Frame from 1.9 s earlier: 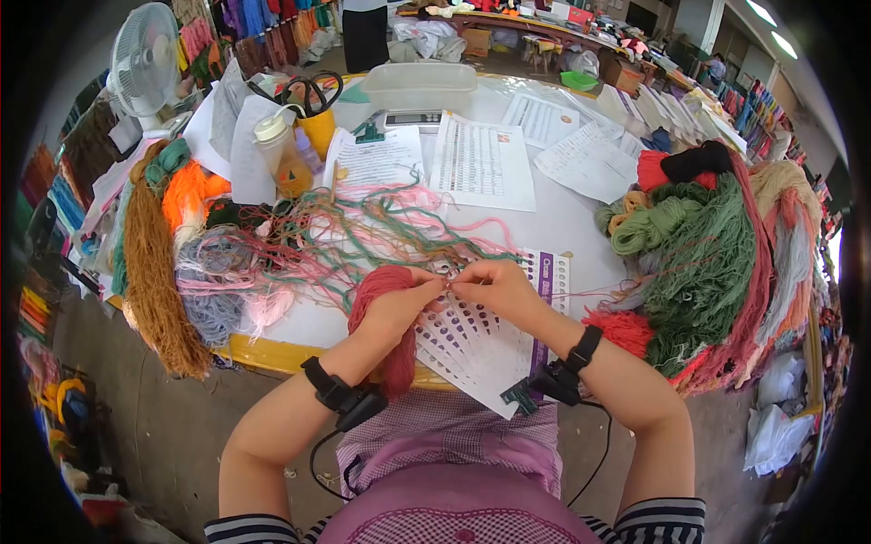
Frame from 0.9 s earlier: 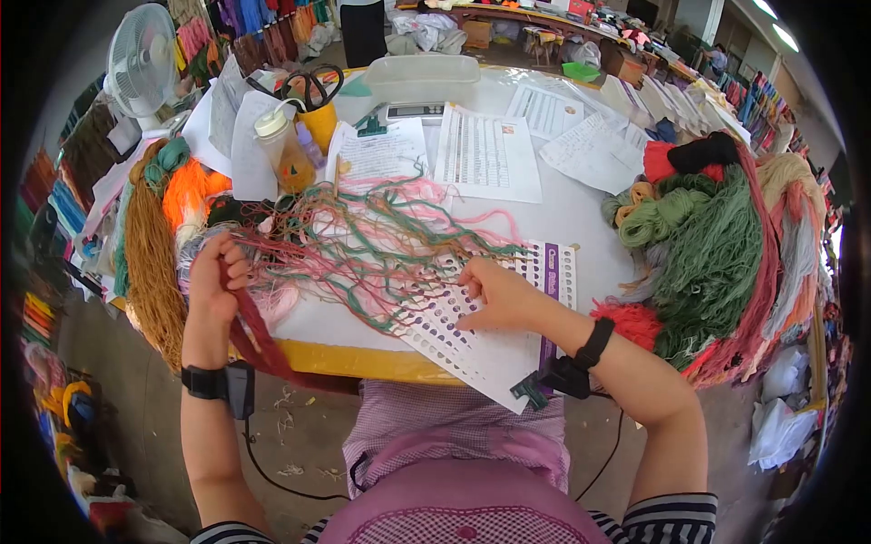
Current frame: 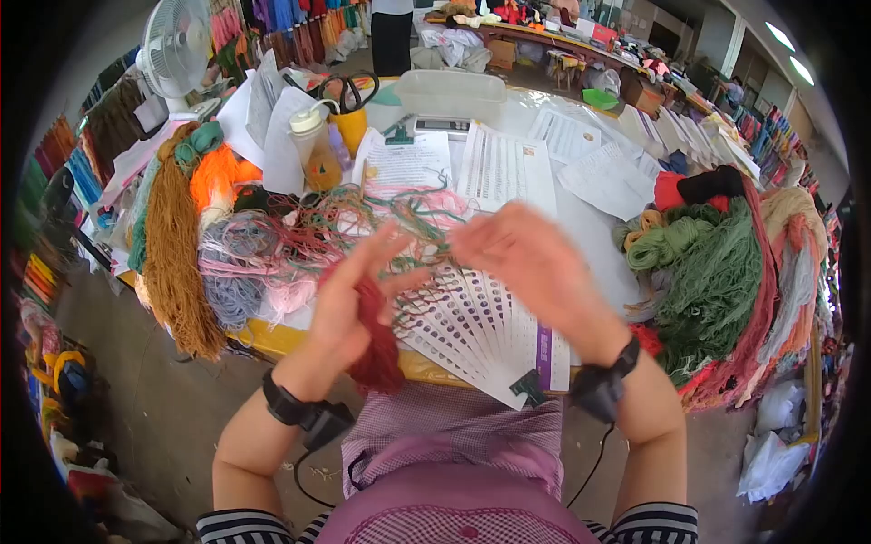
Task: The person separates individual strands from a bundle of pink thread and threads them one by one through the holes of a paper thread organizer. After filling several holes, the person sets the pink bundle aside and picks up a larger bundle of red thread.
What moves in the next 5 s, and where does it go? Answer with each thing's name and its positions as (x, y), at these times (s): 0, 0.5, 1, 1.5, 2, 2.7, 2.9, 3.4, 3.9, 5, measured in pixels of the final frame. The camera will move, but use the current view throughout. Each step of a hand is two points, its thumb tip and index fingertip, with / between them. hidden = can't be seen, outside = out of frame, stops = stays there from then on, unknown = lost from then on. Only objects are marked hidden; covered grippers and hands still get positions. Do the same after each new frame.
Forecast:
dark red thread bundle: (373, 326) (372, 321) (431, 324) (419, 299) (419, 317) (257, 313) (280, 311) (343, 314) (427, 314) (454, 318)
left hand: (365, 239)/(392, 225) (394, 257)/(414, 254) (466, 285)/(474, 289) (475, 282)/(475, 285) (445, 269)/(452, 269) (237, 220)/(240, 217) (279, 220)/(292, 220) unknown
right hand: (512, 219)/(492, 235) (634, 172)/(624, 168) (488, 281)/(488, 277) (484, 296)/(485, 283) (481, 298)/(482, 287) (486, 290)/(480, 269) (477, 280)/(469, 267) (443, 288)/(439, 295) (457, 296)/(458, 299) (515, 271)/(513, 272)

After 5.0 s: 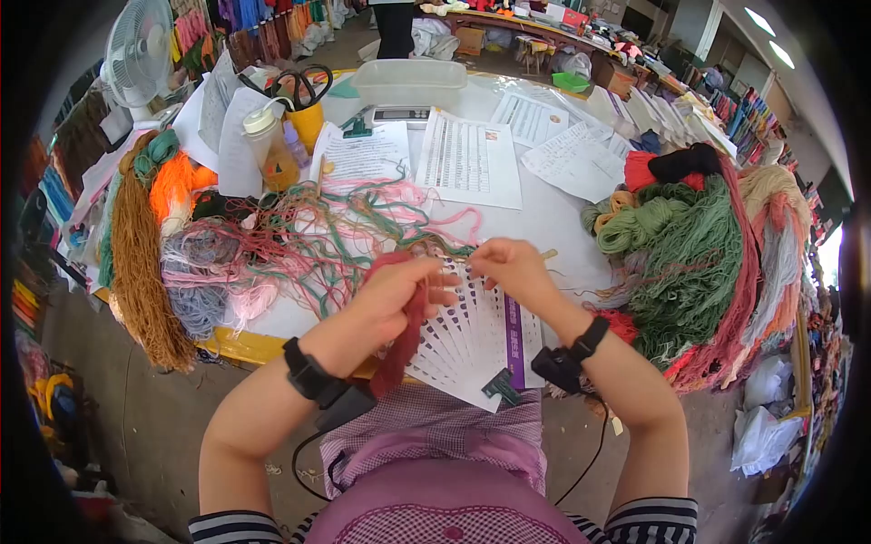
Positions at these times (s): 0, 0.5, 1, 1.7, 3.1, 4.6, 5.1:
dark red thread bundle: (411, 316) (412, 324) (390, 283) (380, 311) (418, 329) (409, 327) (269, 315)
left hand: (441, 257)/(450, 262) (441, 271)/(448, 277) (448, 269)/(449, 275) (425, 254)/(419, 264) (473, 342)/(479, 318) (426, 251)/(459, 248) (233, 214)/(249, 200)
right hand: (476, 261)/(475, 263) (460, 282)/(464, 275) (461, 282)/(463, 268) (454, 264)/(470, 273) (513, 334)/(497, 301) (485, 307)/(474, 312) (788, 200)/(794, 204)

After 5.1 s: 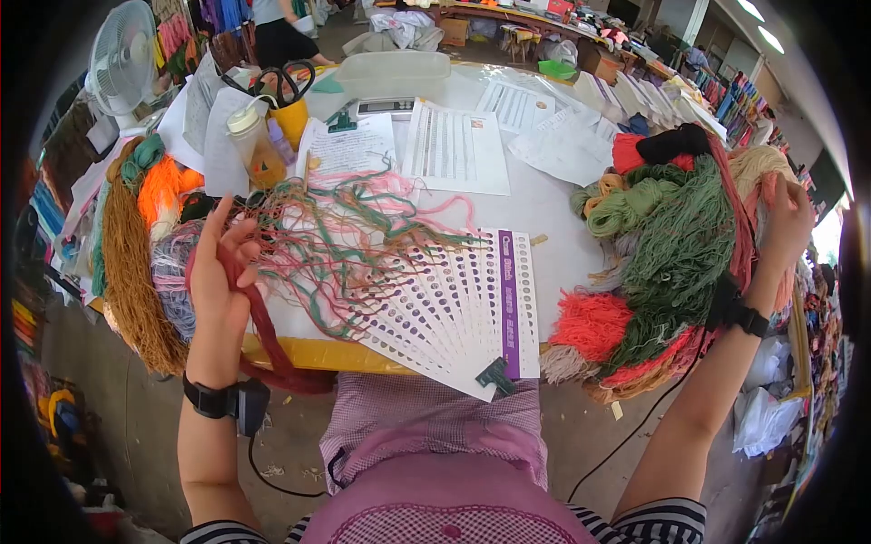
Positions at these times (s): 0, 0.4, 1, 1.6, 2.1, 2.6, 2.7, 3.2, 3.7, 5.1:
dark red thread bundle: (259, 313) (408, 305) (401, 283) (399, 297) (382, 293) (247, 295) (291, 276) (379, 299) (335, 284) (416, 293)
clipped fan of paper thread organizer cards: (456, 306) (456, 306) (466, 314) (466, 312) (462, 314) (458, 312) (460, 314) (460, 314) (460, 314) (476, 316)
left hand: (219, 213)/(234, 199) (439, 231)/(448, 233) (450, 252)/(455, 261) (429, 242)/(433, 245) (422, 232)/(425, 239) (241, 201)/(246, 206) (269, 187)/(309, 197) (381, 202)/(414, 205) (355, 199)/(367, 197) (460, 244)/(458, 248)
right hand: (780, 178)/(786, 183) (497, 241)/(496, 244) (465, 265)/(470, 259) (468, 273)/(472, 261) (464, 251)/(476, 264) (467, 272)/(464, 245) (441, 262)/(436, 249) (513, 223)/(502, 231) (677, 185)/(669, 176) (481, 271)/(488, 256)

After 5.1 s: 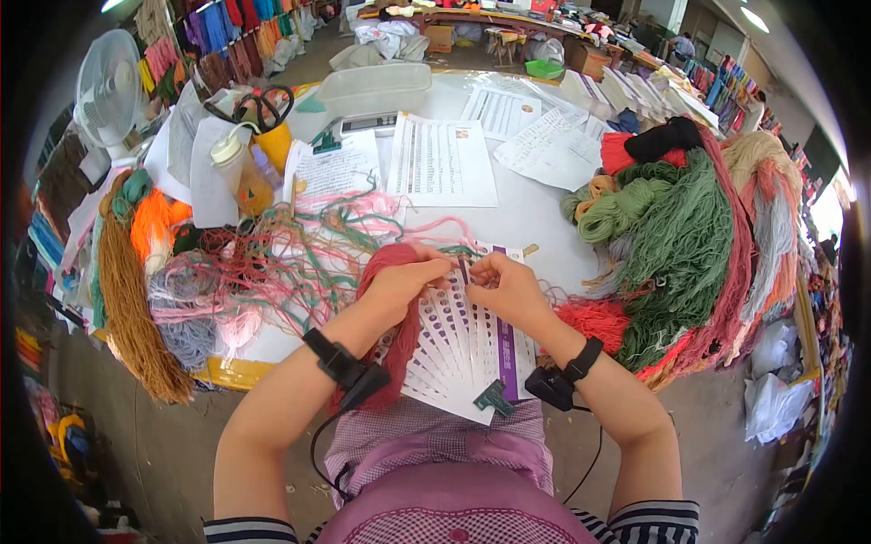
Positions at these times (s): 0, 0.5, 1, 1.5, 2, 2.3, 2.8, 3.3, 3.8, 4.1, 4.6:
dark red thread bundle: (404, 316) (409, 316) (389, 313) (407, 315) (254, 304) (323, 292) (362, 302) (258, 309) (426, 317) (433, 319) (418, 283)
clipped fan of paper thread organizer cards: (465, 336) (468, 338) (460, 331) (464, 339) (453, 330) (442, 341) (442, 341) (442, 341) (442, 341) (442, 341) (470, 330)
left hand: (446, 263)/(445, 267) (451, 261)/(456, 267) (418, 254)/(417, 257) (477, 297)/(469, 289) (236, 204)/(244, 211) (305, 196)/(346, 210) (338, 201)/(382, 212) (266, 243)/(254, 240) (466, 266)/(470, 275) (477, 273)/(482, 280) (480, 272)/(480, 273)
right hand: (470, 289)/(477, 273) (465, 297)/(478, 280) (466, 298)/(476, 281) (466, 305)/(480, 263) (468, 307)/(476, 274) (411, 259)/(405, 253) (413, 235)/(405, 240) (791, 186)/(779, 176) (495, 273)/(495, 273) (492, 273)/(495, 274) (484, 286)/(493, 270)

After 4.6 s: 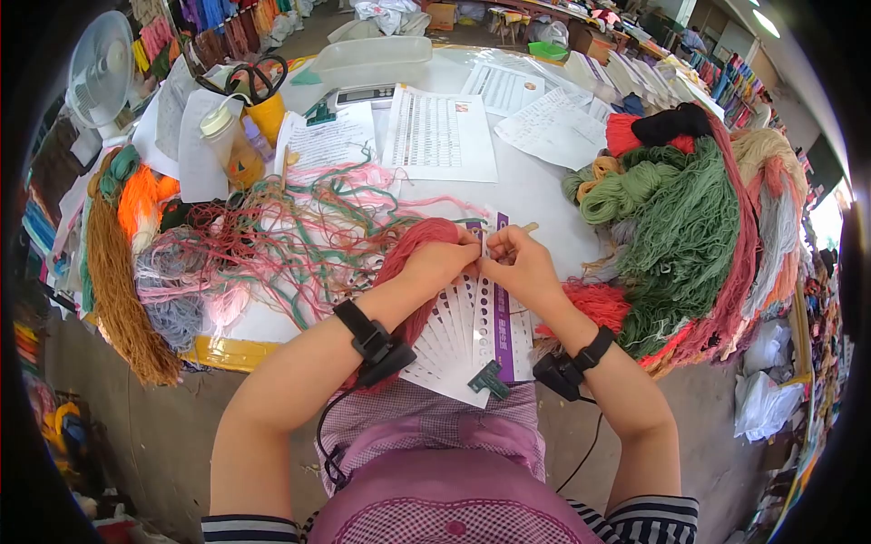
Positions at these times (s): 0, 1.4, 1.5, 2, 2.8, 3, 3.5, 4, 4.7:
dark red thread bundle: (412, 258) (218, 288) (214, 286) (327, 397) (235, 341) (198, 372) (42, 279) (115, 177) (89, 180)
pink thread bundle: (746, 218) (746, 218) (746, 218) (746, 218) (746, 218) (746, 218) (746, 218) (746, 218) (740, 114)
clipped fan of paper thread organizer cards: (465, 310) (443, 304) (444, 305) (448, 293) stops
left hand: (477, 249)/(477, 250) (208, 185)/(213, 188) (216, 193)/(226, 197) (275, 360)/(355, 460) (252, 338)/(245, 328) (156, 350)/(164, 354) unknown
right hand: (481, 264)/(491, 247) (481, 270)/(492, 239) (472, 273)/(480, 236) (373, 421)/(344, 391) (222, 372)/(216, 302) (247, 350)/(257, 355) (329, 345)/(318, 338) (587, 172)/(578, 169) (736, 113)/(746, 120)

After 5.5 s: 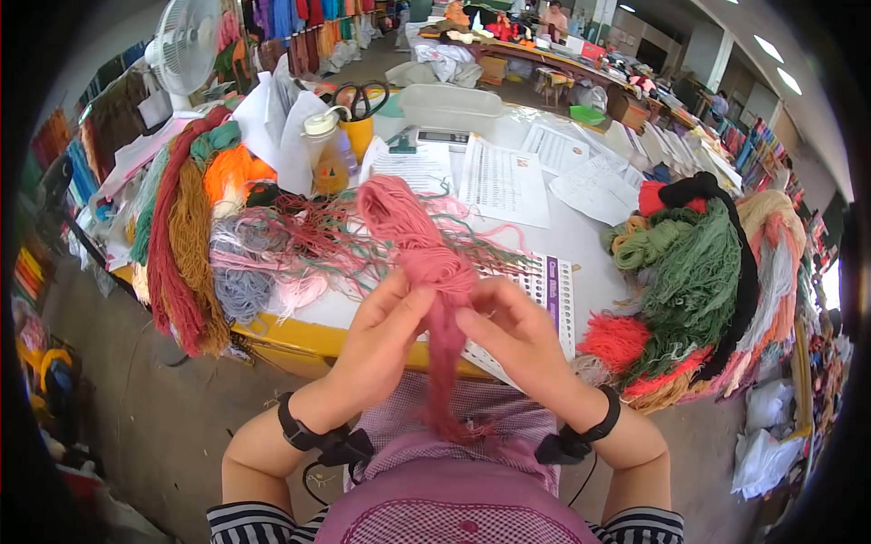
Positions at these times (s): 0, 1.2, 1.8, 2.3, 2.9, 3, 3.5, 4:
pink thread bundle: (433, 265) (327, 350) (184, 316) (275, 309) (269, 328) (265, 331) (376, 319) (412, 306)
clipped fan of paper thread organizer cards: (524, 306) (498, 314) (496, 299) (514, 302) stops
left hand: (426, 287)/(445, 268) (272, 257)/(308, 275) (102, 247)/(126, 204) (235, 251)/(287, 215) (226, 253)/(242, 256) (216, 251)/(235, 255) (355, 258)/(411, 254) (455, 301)/(470, 267)
right hand: (466, 318)/(454, 293) (495, 355)/(475, 339) (476, 343)/(469, 311) (412, 345)/(402, 318) (424, 299)/(417, 296) (437, 294)/(430, 287) (422, 305)/(411, 307) (453, 310)/(435, 325)

